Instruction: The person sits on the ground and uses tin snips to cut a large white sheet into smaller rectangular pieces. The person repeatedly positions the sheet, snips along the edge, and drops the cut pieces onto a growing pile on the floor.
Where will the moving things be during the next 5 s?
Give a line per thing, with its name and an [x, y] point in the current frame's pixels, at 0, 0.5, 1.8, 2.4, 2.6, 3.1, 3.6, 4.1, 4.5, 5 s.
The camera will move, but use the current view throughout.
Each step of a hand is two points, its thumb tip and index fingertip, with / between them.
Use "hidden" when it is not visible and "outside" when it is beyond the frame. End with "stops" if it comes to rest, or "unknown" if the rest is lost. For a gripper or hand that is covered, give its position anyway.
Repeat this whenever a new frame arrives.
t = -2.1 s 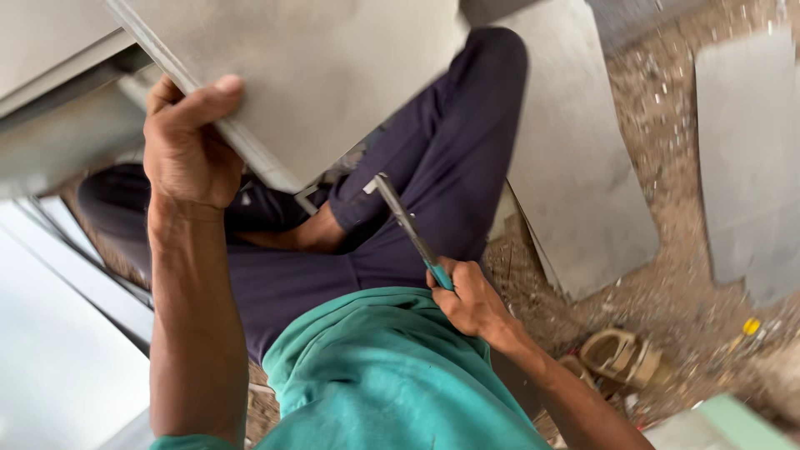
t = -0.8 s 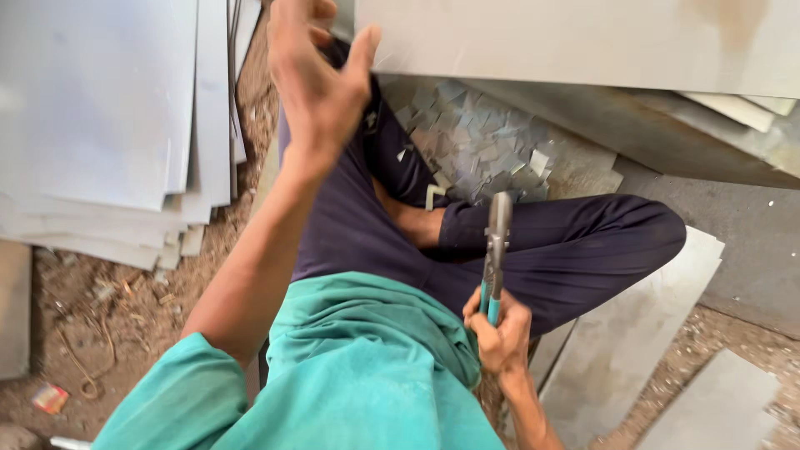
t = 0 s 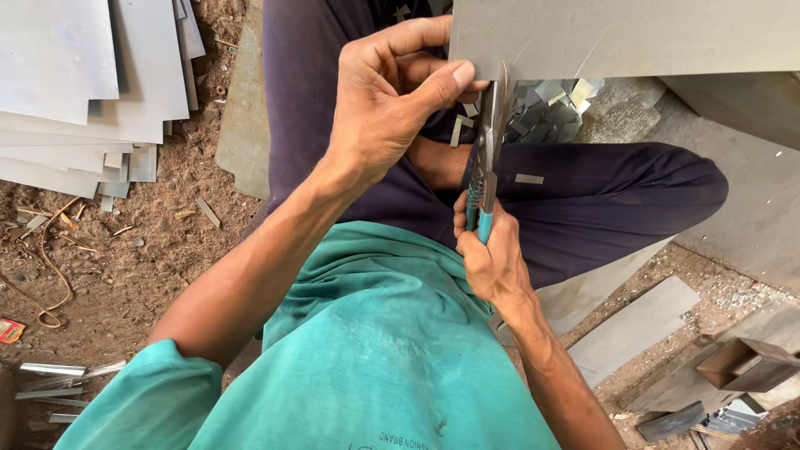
tin snips with teal handles: [486, 162] [502, 190] [514, 195] [537, 196] [542, 199] [533, 198] [475, 149] [470, 131] [554, 231] [513, 231]
grey metal sheet with brown stain: [625, 35] [524, 55] [490, 76] [517, 86] [520, 91] [492, 101] [438, 50] [409, 36] [507, 63] [549, 99]
left hand: [460, 74]/[467, 36] [457, 12]/[444, 19] [554, 96]/[536, 101] [588, 133]/[583, 133] [596, 142]/[584, 149] [582, 133]/[573, 141] [386, 76]/[370, 73] [390, 89]/[382, 51] [498, 113]/[480, 104] [493, 106]/[489, 117]
right hand: [470, 237]/[460, 215] [493, 252]/[484, 224] [506, 244]/[507, 243] [477, 255]/[473, 219] [486, 248]/[483, 216] [488, 239]/[480, 224] [484, 240]/[462, 199] [492, 207]/[488, 203] [535, 295]/[526, 271] [506, 293]/[493, 270]

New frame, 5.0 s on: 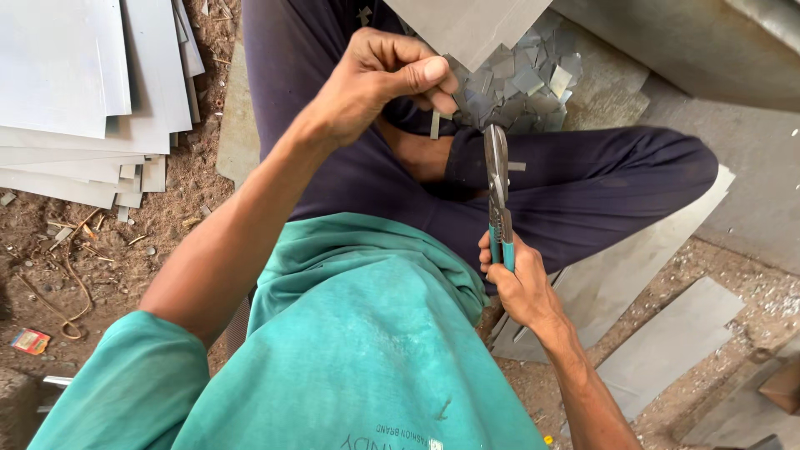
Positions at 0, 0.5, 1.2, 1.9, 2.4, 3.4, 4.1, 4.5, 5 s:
tin snips with teal handles: [499, 206] [494, 206] [465, 180] [452, 135] [473, 190] [493, 81] [535, 149] [512, 173] [512, 143]
grey metal sheet with brown stain: [472, 22] [472, 22] [561, 28] [550, 32] outside outside outside outside [616, 16]
left hand: [446, 65]/[448, 80] [422, 85]/[427, 97] [424, 61]/[431, 47] [412, 61]/[364, 35] outside outside outside [513, 41]/[501, 53] [480, 44]/[488, 39]
right hand: [495, 269]/[483, 248] [492, 265]/[481, 244] [466, 254]/[450, 220] [460, 202]/[450, 184] [468, 250]/[468, 247] [517, 151]/[496, 124] [546, 208]/[544, 206] [508, 234]/[498, 216] [509, 208]/[500, 191]

